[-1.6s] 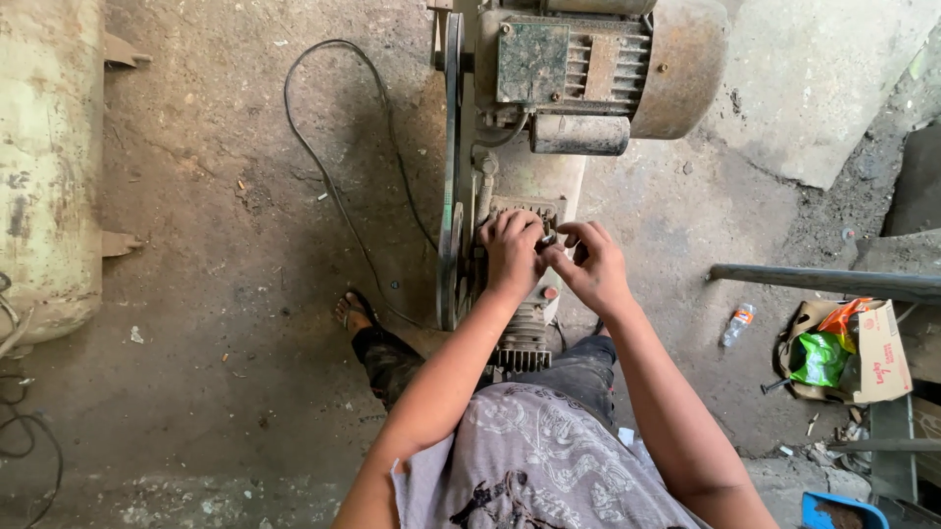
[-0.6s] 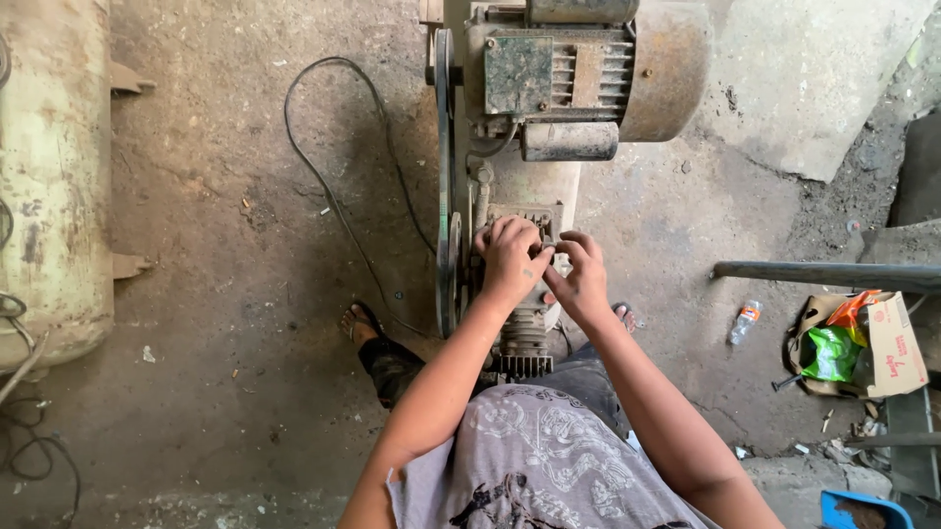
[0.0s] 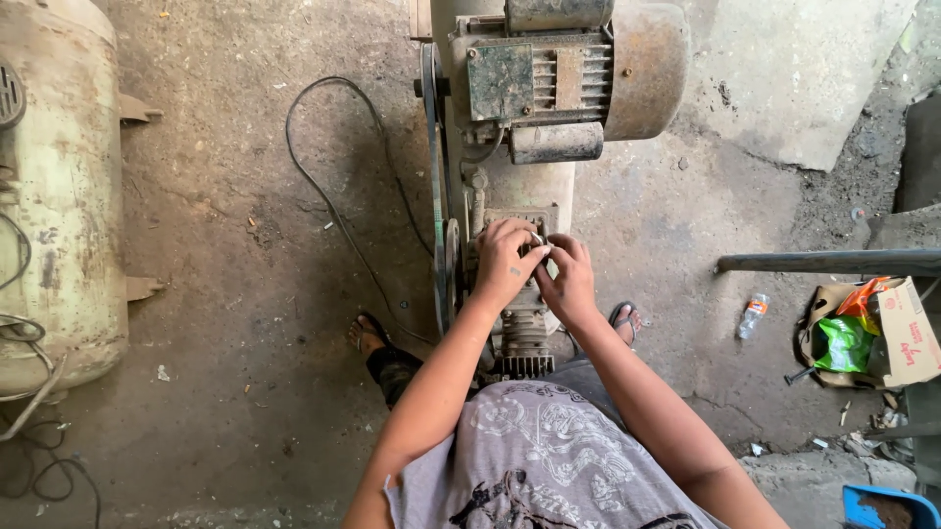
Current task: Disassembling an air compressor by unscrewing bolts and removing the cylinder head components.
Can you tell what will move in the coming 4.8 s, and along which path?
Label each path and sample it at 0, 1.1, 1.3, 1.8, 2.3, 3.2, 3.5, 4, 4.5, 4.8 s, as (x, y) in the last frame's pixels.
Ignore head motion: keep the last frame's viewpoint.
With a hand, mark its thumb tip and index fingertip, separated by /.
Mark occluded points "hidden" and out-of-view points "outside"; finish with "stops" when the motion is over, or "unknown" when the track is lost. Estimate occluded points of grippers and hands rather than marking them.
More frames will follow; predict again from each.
small silver hex key: (540, 241) (484, 234) (480, 237) (469, 244) (471, 244) (473, 247) (482, 248) (498, 246) (506, 252) (503, 254)
left hand: (546, 250)/(535, 248) (494, 242)/(498, 235) (487, 247)/(493, 238) (477, 252)/(482, 243) (479, 252)/(483, 243) (478, 257)/(484, 249) (485, 259)/(492, 250) (495, 254)/(503, 248) (511, 260)/(510, 252) (508, 260)/(507, 252)

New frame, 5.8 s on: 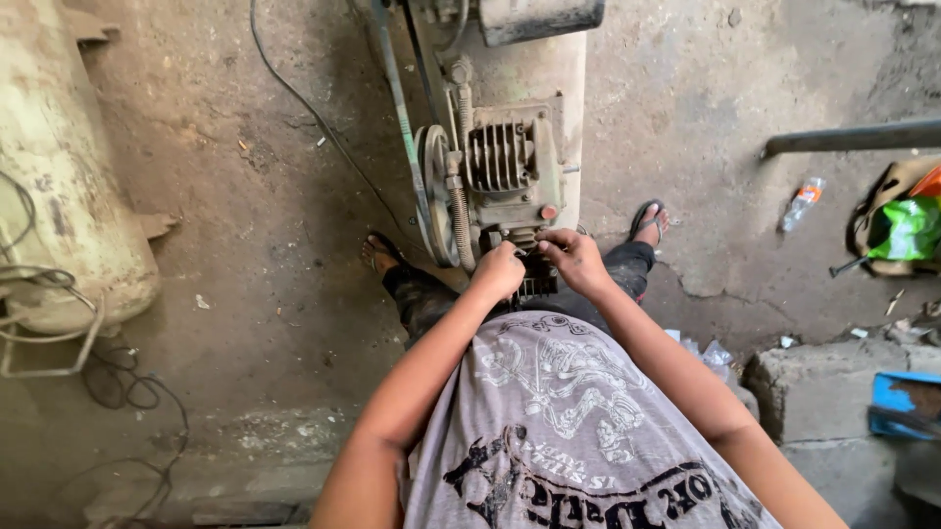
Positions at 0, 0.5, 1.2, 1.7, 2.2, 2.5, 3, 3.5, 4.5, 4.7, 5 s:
dark metal bolt: (535, 242) (535, 243) (530, 245) (546, 240) (529, 228) (522, 208) (508, 181) outside stops
small silver hex key: (507, 229) (517, 251) (526, 259) (528, 251) (512, 223) (496, 202) (492, 201) (396, 268) (468, 161) (468, 163) (477, 168)
left hand: (513, 257)/(510, 253) (513, 256)/(510, 253) (518, 261)/(515, 250) (527, 250)/(533, 243) (520, 223)/(522, 210) (508, 194)/(511, 183) (501, 198)/(507, 178) (402, 267)/(410, 260) (479, 164)/(470, 150) (478, 168)/(471, 154) (483, 167)/(478, 162)
right hand: (542, 240)/(540, 234) (540, 239)/(537, 232) (538, 242)/(538, 238) (550, 235)/(546, 241) (531, 218)/(525, 228) (526, 196)/(516, 192) (505, 177)/(504, 173) outside (538, 146)/(539, 128) (528, 143)/(532, 129) (485, 157)/(496, 154)

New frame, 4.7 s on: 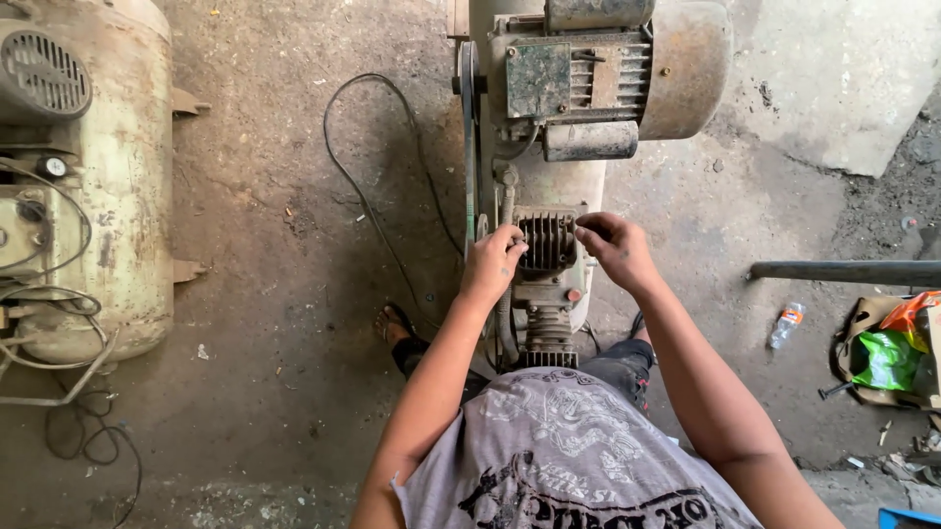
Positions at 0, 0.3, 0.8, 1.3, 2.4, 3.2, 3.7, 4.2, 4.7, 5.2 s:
left hand: (527, 247)/(522, 235) (531, 246)/(528, 241) (529, 251)/(525, 254) (521, 250)/(519, 252) (530, 249)/(526, 248) (525, 244)/(512, 208) (529, 246)/(527, 238) (539, 247)/(521, 249) (533, 234)/(516, 243) (541, 248)/(524, 242)
right hand: (575, 230)/(577, 220) (536, 237)/(543, 236) (523, 239)/(535, 245) (522, 247)/(530, 243) (526, 237)/(541, 236) (519, 236)/(513, 233) (528, 241)/(525, 239) (525, 229)/(527, 229) (519, 231)/(532, 228) (520, 219)/(535, 214)

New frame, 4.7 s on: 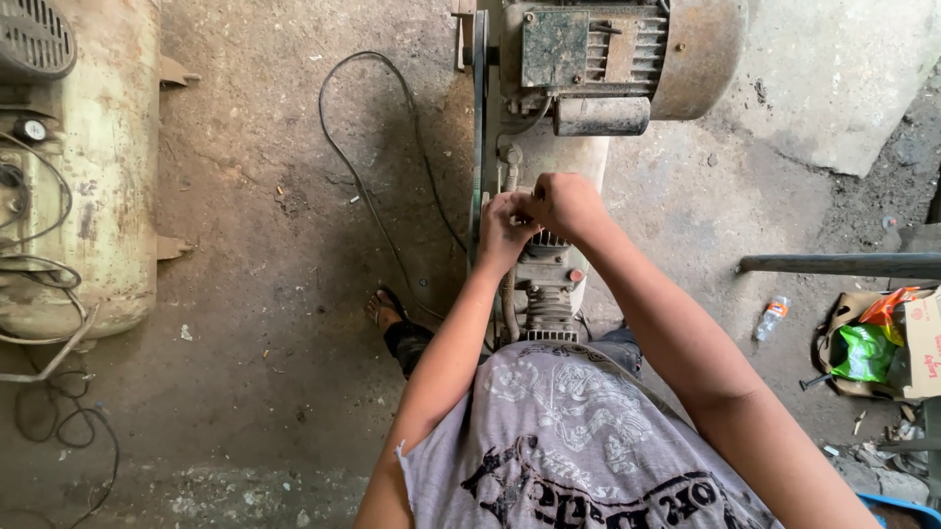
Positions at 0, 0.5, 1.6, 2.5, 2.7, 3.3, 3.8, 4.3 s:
small silver hex key: (523, 210) (528, 209) (520, 211) (532, 223) (542, 221) (573, 217) (581, 226) (580, 224)
left hand: (542, 210)/(524, 218) (547, 226)/(530, 220) (535, 224)/(524, 224) (535, 230)/(528, 226) (536, 230)/(529, 227) (532, 237)/(527, 230) (528, 230)/(526, 225) (531, 227)/(530, 223)
right hand: (526, 208)/(538, 206) (528, 195)/(543, 191) (529, 209)/(529, 201) (536, 226)/(538, 202) (528, 216)/(525, 210) (574, 207)/(572, 209) (591, 216)/(588, 217) (592, 216)/(589, 216)

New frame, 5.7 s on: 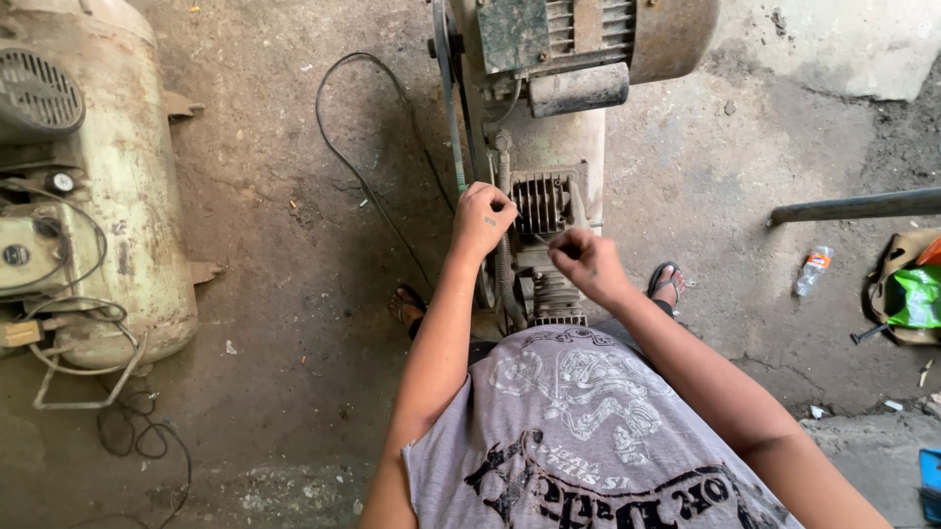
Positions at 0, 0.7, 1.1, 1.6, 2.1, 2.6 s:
small silver hex key: (544, 242) (531, 238) (534, 236) (528, 215) (576, 217) (578, 212)
left hand: (513, 209)/(510, 209) (516, 209)/(511, 208) (521, 211)/(517, 209) (515, 202)/(514, 199) (541, 204)/(552, 205) (565, 205)/(571, 210)
right hand: (549, 254)/(549, 247) (532, 248)/(538, 252) (536, 242)/(539, 245) (539, 228)/(541, 231) (592, 220)/(583, 211) (583, 219)/(579, 216)

